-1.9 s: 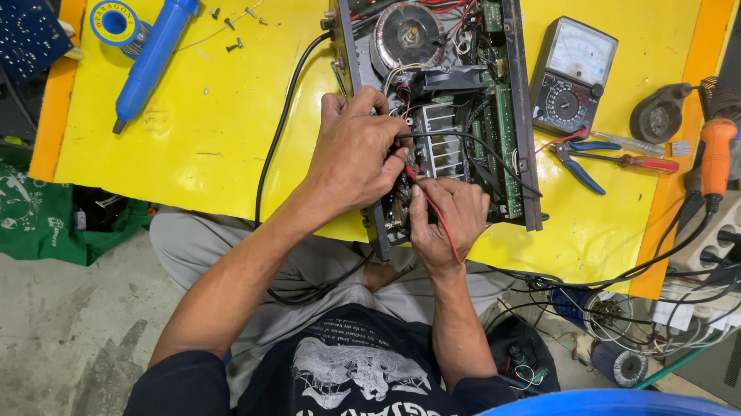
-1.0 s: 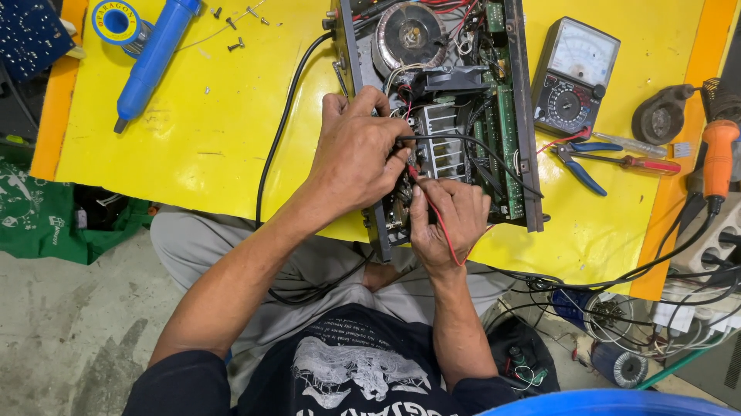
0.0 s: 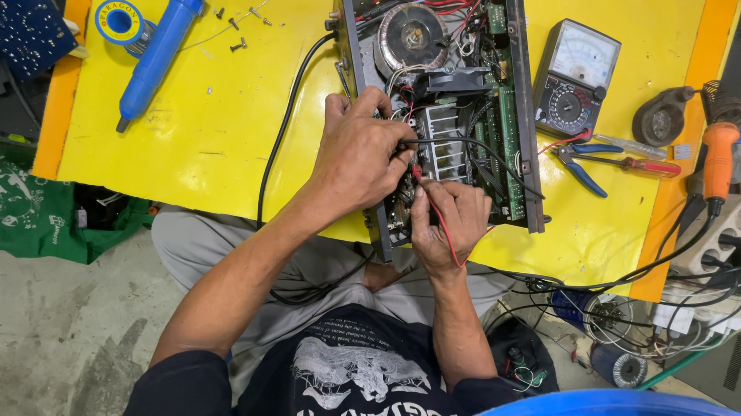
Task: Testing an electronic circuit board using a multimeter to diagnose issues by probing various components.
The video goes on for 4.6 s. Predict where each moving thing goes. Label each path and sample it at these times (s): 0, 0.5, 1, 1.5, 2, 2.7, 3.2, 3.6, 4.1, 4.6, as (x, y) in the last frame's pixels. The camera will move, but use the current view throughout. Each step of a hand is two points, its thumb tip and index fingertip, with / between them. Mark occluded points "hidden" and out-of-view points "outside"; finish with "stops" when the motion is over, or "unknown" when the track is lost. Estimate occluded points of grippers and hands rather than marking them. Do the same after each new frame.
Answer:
red multimeter test probe: (417, 172) (417, 173) (418, 171) (418, 171) (422, 171) (416, 154) stops
right hand: (420, 185)/(420, 180) (421, 185)/(420, 179) (421, 184)/(421, 179) (421, 183)/(420, 177) (430, 185)/(429, 181) (423, 164)/(425, 159) (421, 164)/(422, 156) stops

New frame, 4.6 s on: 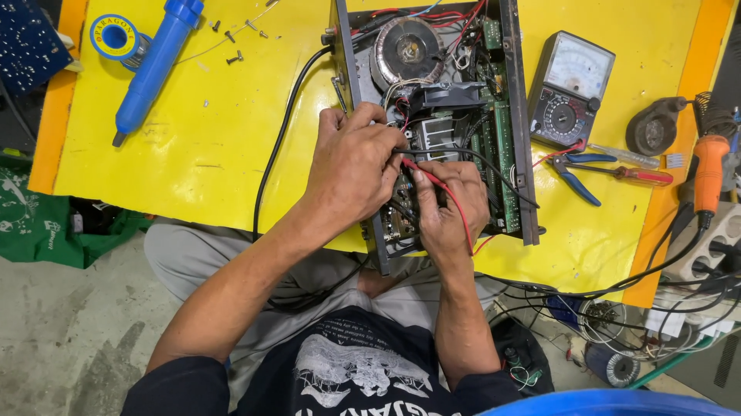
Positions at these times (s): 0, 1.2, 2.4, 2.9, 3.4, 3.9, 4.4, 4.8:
red multimeter test probe: (409, 164) (413, 164) (409, 164) (409, 165) (408, 165) (426, 189) (415, 198) (413, 198)
black multimeter test probe: (397, 151) (397, 154) (397, 151) (397, 151) (397, 151) (402, 167) (398, 173) (398, 173)
left hand: (398, 153)/(403, 150) (399, 155)/(408, 150) (399, 152)/(404, 151) (397, 154)/(405, 152) (397, 153)/(404, 150) (408, 167)/(415, 162) (406, 177)/(410, 175) (405, 178)/(409, 175)
right hand: (418, 171)/(419, 163) (421, 174)/(422, 167) (417, 172)/(416, 165) (417, 173)/(417, 164) (418, 174)/(416, 166) (434, 206)/(437, 201) (421, 209)/(424, 206) (417, 207)/(420, 204)

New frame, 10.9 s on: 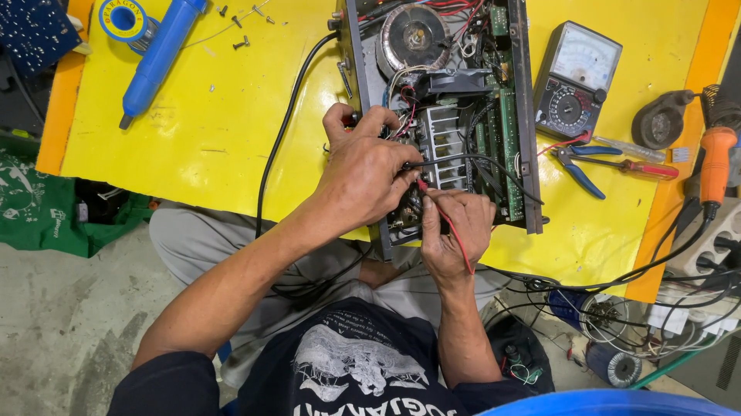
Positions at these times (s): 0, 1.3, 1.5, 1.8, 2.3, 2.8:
red multimeter test probe: (421, 185) (436, 199) (430, 202) (426, 203) stops
left hand: (412, 168)/(416, 168) (416, 175)/(419, 172) (416, 176)/(418, 173) (416, 179)/(418, 178) stops
right hand: (425, 195)/(426, 195) (436, 212)/(441, 205) (431, 210)/(435, 205) (429, 209)/(433, 205) (425, 203)/(430, 201) (427, 204)/(430, 199)

